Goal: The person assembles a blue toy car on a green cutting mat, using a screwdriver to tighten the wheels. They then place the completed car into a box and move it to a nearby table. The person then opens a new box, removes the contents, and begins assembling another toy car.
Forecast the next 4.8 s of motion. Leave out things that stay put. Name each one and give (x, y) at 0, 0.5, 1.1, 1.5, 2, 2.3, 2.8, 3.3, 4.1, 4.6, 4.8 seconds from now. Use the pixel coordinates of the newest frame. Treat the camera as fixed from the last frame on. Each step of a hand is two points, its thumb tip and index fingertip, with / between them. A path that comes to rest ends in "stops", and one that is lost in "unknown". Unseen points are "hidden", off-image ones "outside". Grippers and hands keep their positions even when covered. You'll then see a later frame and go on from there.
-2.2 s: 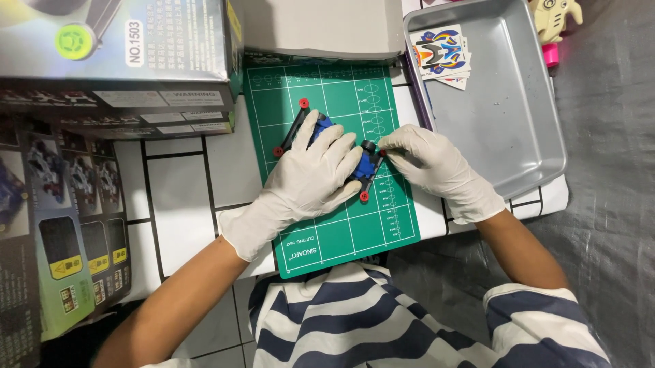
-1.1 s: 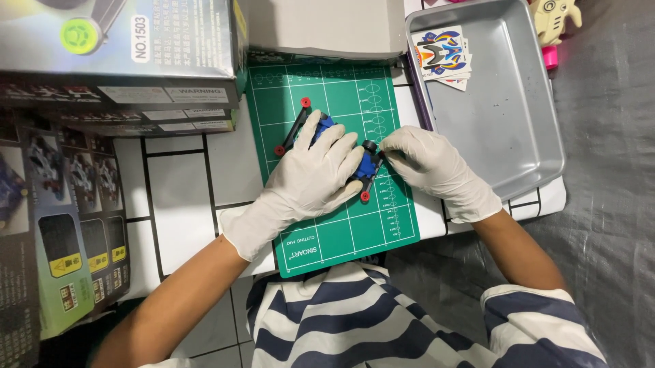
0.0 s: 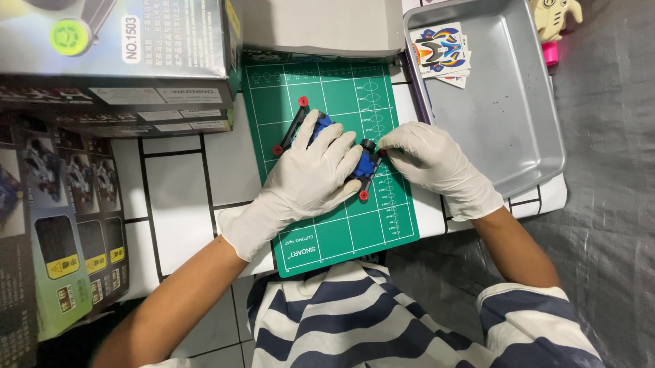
blue toy car with red rollers: (331, 149) (331, 149) (333, 150) (339, 150) (340, 149) (339, 149) (331, 141) stops
left hand: (362, 182)/(359, 148) (362, 181)/(359, 149) (365, 183)/(361, 150) (370, 185)/(366, 148) (368, 183)/(365, 147) (366, 182)/(364, 145) (346, 173)/(359, 140) (341, 164)/(353, 134) stops
right hand: (388, 149)/(379, 146) (388, 150)/(379, 145) (387, 147)/(375, 143) (385, 149)/(379, 136) (528, 96)/(523, 82) (514, 98)/(509, 84) (514, 92)/(513, 79) (377, 166)/(371, 152) (376, 169)/(373, 166) (372, 170)/(379, 181) (373, 169)/(379, 181)

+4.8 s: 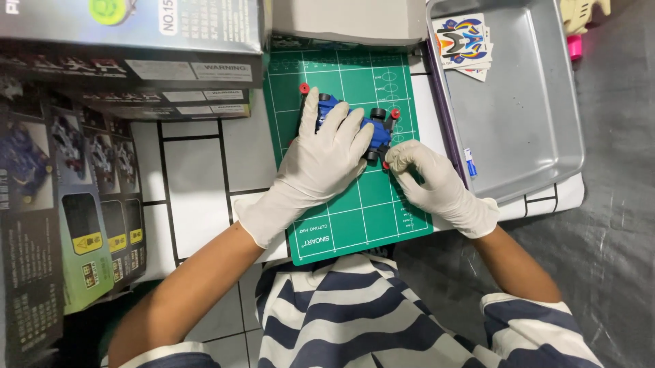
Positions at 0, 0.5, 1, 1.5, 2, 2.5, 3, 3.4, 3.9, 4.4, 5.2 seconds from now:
blue toy car with red rollers: (346, 127) (347, 127) (346, 126) (345, 126) (344, 126) (353, 126) (365, 136) (380, 140) (360, 119) (360, 149) (358, 145)
left hand: (358, 153)/(369, 122) (361, 152)/(370, 123) (362, 150)/(370, 122) (361, 152)/(370, 123) (359, 157)/(372, 125) (370, 157)/(384, 124) (353, 169)/(384, 168) (395, 159)/(402, 139) (388, 126)/(364, 117) (374, 165)/(361, 157) (373, 155)/(358, 116)
right hand: (390, 161)/(396, 172) (391, 162)/(397, 172) (394, 163)/(395, 170) (396, 165)/(395, 168) (389, 169)/(388, 170) (506, 121)/(508, 107) (532, 112)/(534, 95) (528, 103)/(529, 94) (540, 102)/(542, 90) (429, 135)/(426, 113) (412, 147)/(407, 137)

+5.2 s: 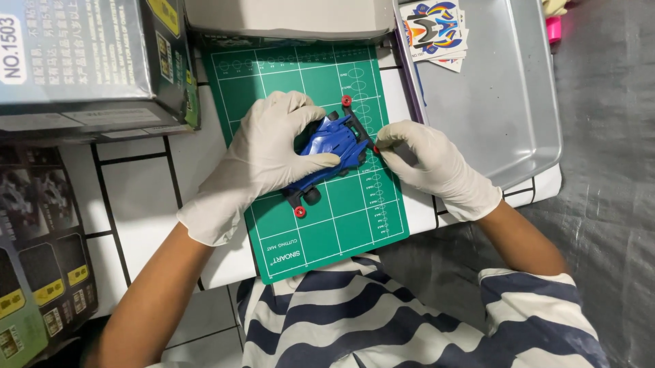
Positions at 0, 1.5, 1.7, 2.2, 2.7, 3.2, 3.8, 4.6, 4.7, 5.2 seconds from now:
right hand: (384, 148)/(378, 138) (380, 146)/(383, 144) stops

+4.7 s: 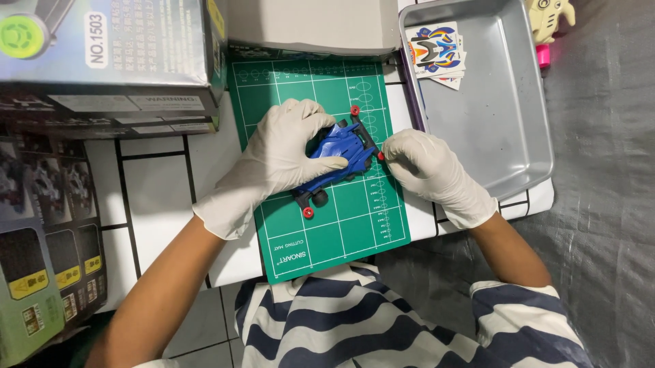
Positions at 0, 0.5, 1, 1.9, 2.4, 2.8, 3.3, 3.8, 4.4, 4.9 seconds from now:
left hand: (344, 165)/(331, 128) (347, 169)/(333, 130) (357, 153)/(332, 120) (327, 192)/(346, 144) (328, 194)/(347, 145) stops
right hand: (388, 154)/(388, 160) (388, 158)/(388, 157) (498, 110)/(502, 105) (486, 106)/(492, 103) (379, 145)/(379, 148) (379, 144)/(382, 149) (372, 145)/(379, 153) (377, 149)/(384, 161) (376, 149)/(385, 160) (379, 151)/(386, 166)

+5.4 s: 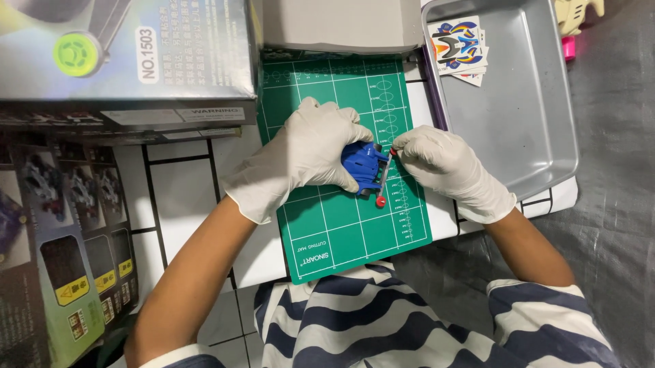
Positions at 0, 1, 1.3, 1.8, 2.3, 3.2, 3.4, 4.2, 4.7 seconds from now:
blue toy car with red rollers: (343, 160) (344, 160) (344, 160) (344, 160) (335, 157) (353, 162) (362, 160) (347, 162) (342, 161)
blue-handled screwdriver: (445, 100) (445, 100) (445, 100) (445, 100) (445, 100) (438, 98) (480, 83) (431, 166) (425, 175)
left hand: (355, 194)/(366, 144) (355, 193)/(367, 143) (356, 193)/(368, 143) (355, 193)/(367, 143) (350, 189)/(362, 141) (362, 198)/(368, 142) (349, 195)/(379, 149) (358, 203)/(380, 167) (356, 189)/(367, 170)
right hand: (400, 149)/(409, 163) (400, 147)/(409, 160) (399, 147)/(407, 161) (396, 151)/(402, 156) (493, 151)/(497, 140) (443, 112)/(441, 114) (482, 94)/(471, 101) (416, 177)/(454, 136) (410, 187)/(452, 152)

